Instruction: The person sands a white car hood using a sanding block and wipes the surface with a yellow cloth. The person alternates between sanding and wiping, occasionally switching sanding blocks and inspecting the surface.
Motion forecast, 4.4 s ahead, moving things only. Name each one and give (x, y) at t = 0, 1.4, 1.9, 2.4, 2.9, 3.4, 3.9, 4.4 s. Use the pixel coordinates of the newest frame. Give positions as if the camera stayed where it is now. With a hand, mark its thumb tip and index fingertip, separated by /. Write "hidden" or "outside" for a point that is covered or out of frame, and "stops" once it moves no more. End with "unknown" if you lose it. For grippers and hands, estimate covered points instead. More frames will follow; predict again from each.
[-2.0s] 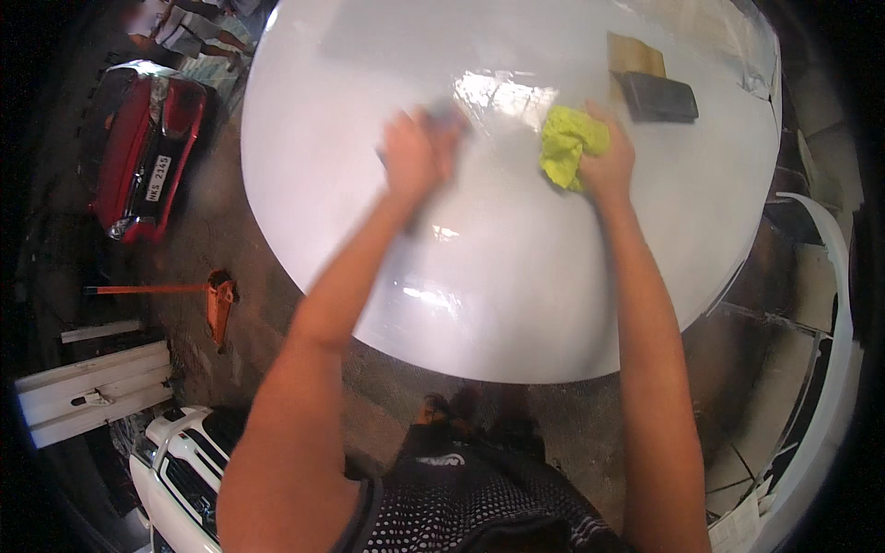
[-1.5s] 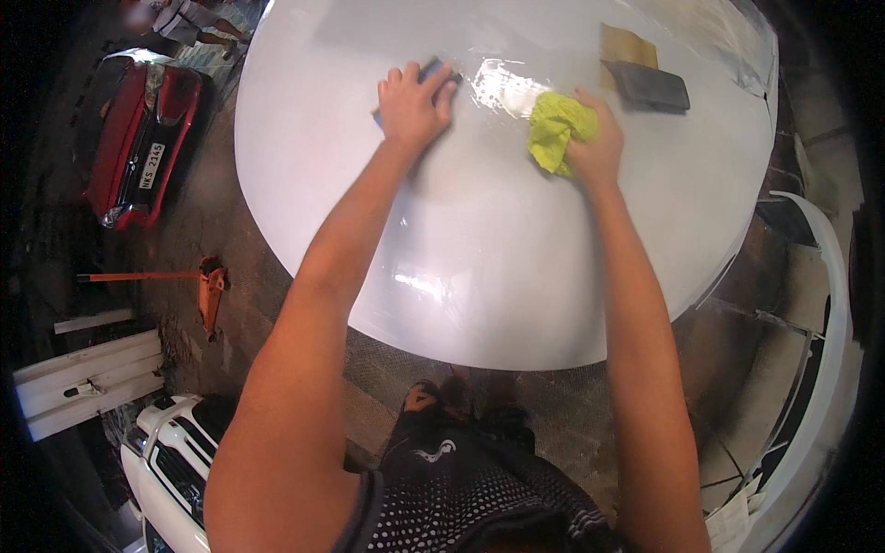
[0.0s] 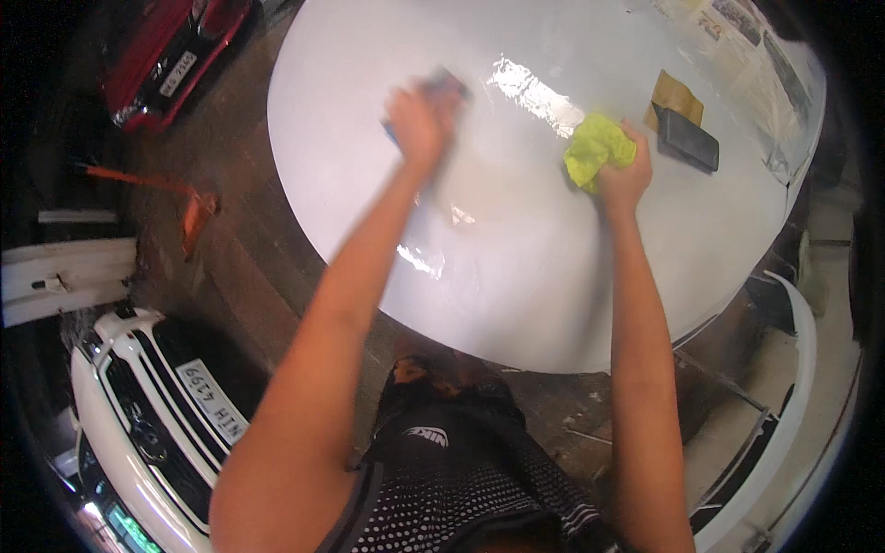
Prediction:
blue sanding block: (425, 111) (474, 113) (474, 182) (431, 229) (441, 212) (339, 138) (337, 180) (389, 219)
yellow cloth: (597, 151) (620, 179) (621, 178) (611, 165) (620, 162) (618, 145) (628, 149) (647, 153)
tan-backed sandpaper sheet: (445, 84) (507, 110) (508, 183) (464, 231) (472, 204) (345, 105) (342, 153) (400, 191)
left hand: (457, 111)/(438, 98) (481, 73)/(468, 57) (498, 183)/(508, 169) (455, 209)/(481, 208) (460, 198)/(463, 179) (372, 121)/(344, 118) (355, 176)/(338, 177) (371, 196)/(359, 189)
right hand: (597, 143)/(619, 128) (614, 162)/(636, 152) (618, 164)/(640, 153) (611, 152)/(633, 141) (617, 151)/(641, 137) (621, 143)/(643, 126) (625, 139)/(644, 124) (643, 146)/(666, 130)

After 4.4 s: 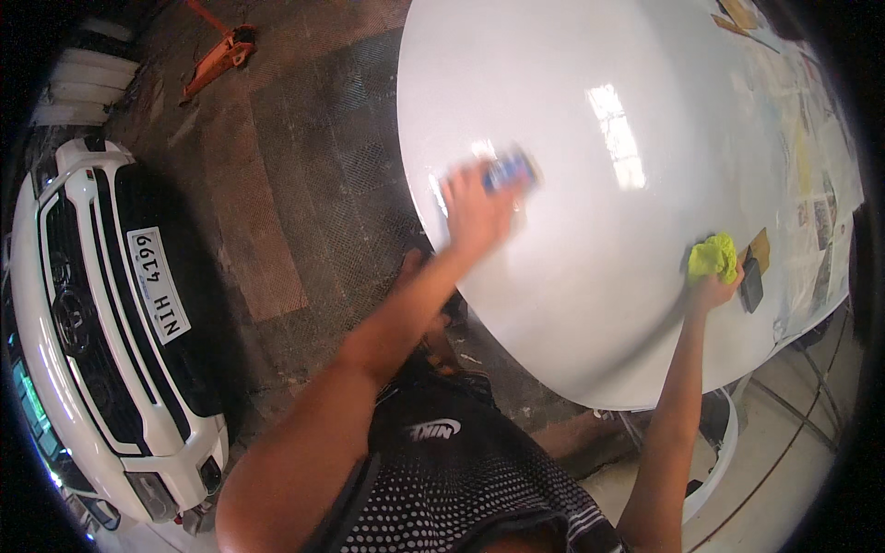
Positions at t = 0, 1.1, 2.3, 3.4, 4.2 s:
blue sanding block: (489, 181) (485, 235) (418, 182) (424, 156) (506, 187)
yellow cloth: (712, 259) (622, 220) (625, 161) (626, 152) (623, 161)
tan-backed sandpaper sheet: (519, 162) (518, 226) (436, 157) (442, 131) (540, 176)
left hand: (486, 148)/(473, 131) (497, 221)/(501, 202) (441, 191)/(437, 166) (445, 158)/(447, 138) (519, 188)/(527, 178)
right hand: (714, 253)/(734, 253) (620, 208)/(641, 185) (624, 147)/(644, 134) (623, 143)/(643, 130) (621, 151)/(641, 137)

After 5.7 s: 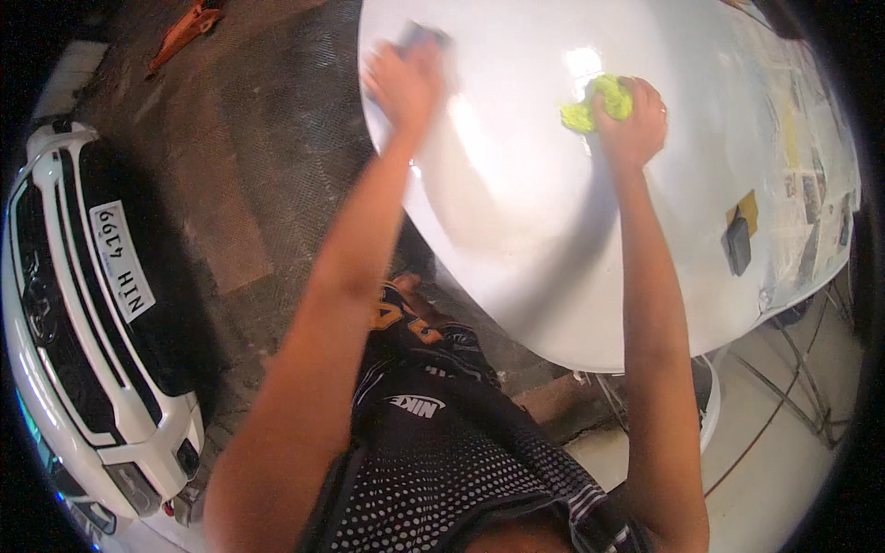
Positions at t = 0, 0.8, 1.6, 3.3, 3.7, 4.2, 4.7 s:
blue sanding block: (412, 64) (375, 118) (366, 122) outside (418, 17) (420, 35) (377, 2)
yellow cloth: (599, 105) (606, 101) (611, 102) (615, 141) (615, 138) (615, 136) (612, 128)
tan-backed sandpaper sheet: (430, 37) (390, 92) (383, 98) outside (449, 11) (450, 24) outside
left hand: (451, 71)/(417, 67) (412, 132)/(408, 114) (399, 137)/(396, 121) (423, 4)/outside (425, 14)/outside (431, 41)/(429, 30) (396, 8)/outside
right hand: (601, 95)/(623, 83) (608, 92)/(629, 80) (612, 94)/(633, 81) (615, 139)/(635, 118) (614, 134)/(634, 115) (614, 132)/(636, 113) (612, 121)/(634, 102)

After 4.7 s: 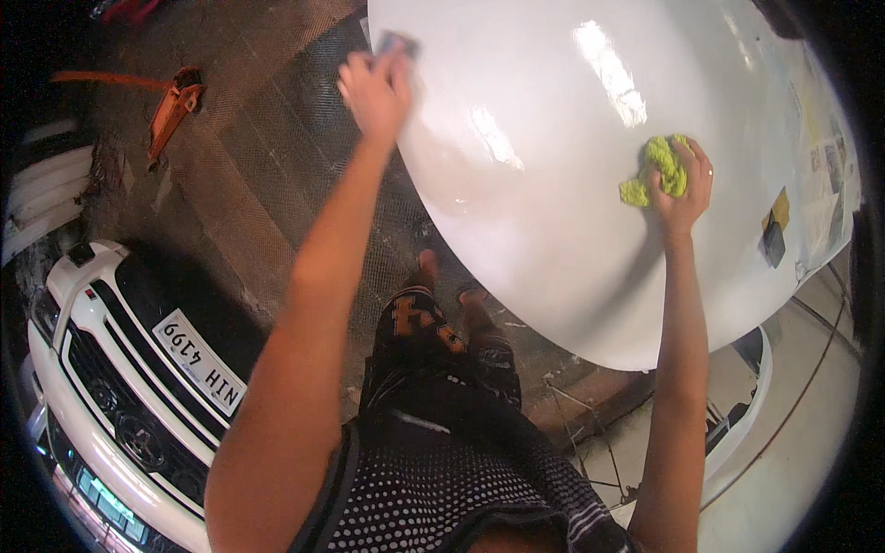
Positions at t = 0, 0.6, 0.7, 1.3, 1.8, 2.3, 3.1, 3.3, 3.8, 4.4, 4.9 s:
blue sanding block: (384, 69) (433, 114) (519, 216) (560, 221) (481, 138) (553, 241) (566, 261) (450, 147) (438, 153) (572, 226) (530, 185)
yellow cloth: (657, 170) (717, 225) (726, 226) (724, 228) (722, 225) (723, 224) (723, 224) (720, 213) (722, 221) (721, 235) (721, 237)
tan-backed sandpaper sheet: (400, 44) (446, 86) (542, 194) (585, 203) (498, 108) (582, 225) (599, 251) (467, 109) (445, 121) (600, 217) (563, 186)
left hand: (408, 72)/(398, 55) (457, 116)/(448, 94) (530, 217)/(537, 195) (562, 209)/(556, 193) (508, 132)/(491, 112) (567, 240)/(547, 217) (579, 259)/(591, 247) (495, 133)/(478, 117) (476, 147)/(447, 138) (588, 211)/(573, 187) (546, 167)/(532, 142)
right hand: (656, 161)/(674, 140) (716, 205)/(733, 199) (726, 210)/(743, 207) (722, 204)/(740, 203) (721, 202)/(740, 203) (723, 196)/(739, 196) (726, 200)/(741, 199) (722, 194)/(739, 191) (723, 200)/(739, 197) (722, 224)/(739, 220) (722, 229)/(739, 225)

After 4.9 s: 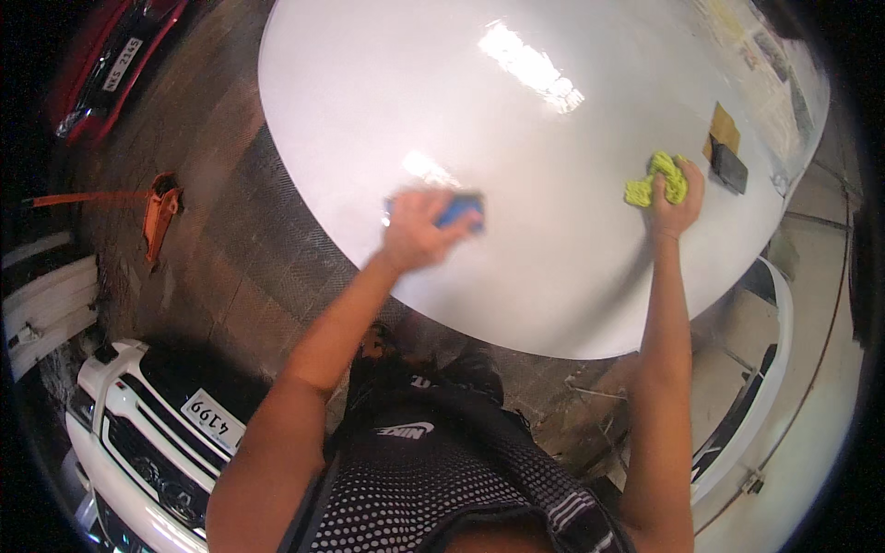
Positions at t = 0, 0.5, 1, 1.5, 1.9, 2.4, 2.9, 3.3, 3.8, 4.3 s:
blue sanding block: (438, 212) (379, 212) (302, 192) (330, 63) (337, 27) (353, 87) (390, 182) (408, 253) (418, 254) (289, 33)
tan-backed sandpaper sheet: (470, 200) (399, 194) (305, 167) (345, 30) outside (365, 62) (407, 152) (418, 236) (437, 262) (434, 282)
left hand: (446, 190)/(428, 172) (391, 204)/(373, 190) (325, 183)/(306, 176) (373, 50)/(352, 49) (387, 11)/(366, 15) (366, 88)/(342, 91) (407, 176)/(396, 160) (427, 258)/(409, 236) (424, 281)/(424, 227) (293, 40)/(285, 38)
right hand: (661, 172)/(677, 160) (667, 171)/(682, 160) (667, 166)/(682, 155) (658, 166)/(674, 153) (657, 170)/(674, 156) (661, 171)/(676, 157) (668, 166)/(683, 154) (485, 235)/(489, 223) (451, 258)/(442, 249) (462, 301)/(452, 302)

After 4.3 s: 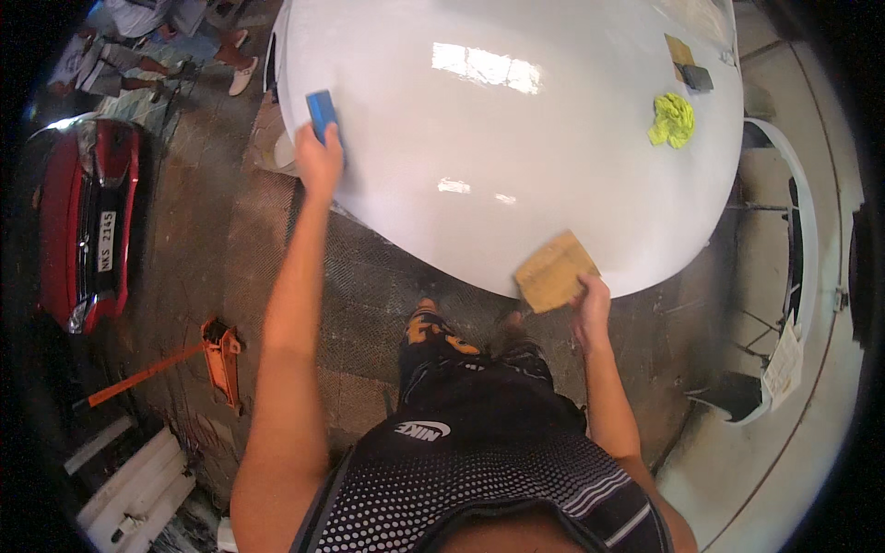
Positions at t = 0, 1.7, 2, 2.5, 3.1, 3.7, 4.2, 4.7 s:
blue sanding block: (324, 120) (532, 239) (327, 171) (516, 269) (448, 303) (347, 331) (319, 165) (297, 46)
tan-backed sandpaper sheet: (556, 272) (601, 385) (593, 398) (612, 358) (486, 318) (385, 340) (534, 391) (507, 380)
left hand: (333, 125)/(319, 127) (522, 254)/(522, 247) (344, 181)/(326, 173) (510, 283)/(507, 272) (446, 309)/(430, 290) (351, 341)/(342, 315) (308, 178)/(297, 159) (299, 59)/(291, 46)
right hand: (584, 274)/(577, 279) (613, 382)/(611, 379) (609, 388)/(606, 388) (626, 356)/(623, 351) (493, 314)/(485, 304) (394, 334)/(390, 323) (529, 374)/(530, 373) (519, 380)/(518, 377)

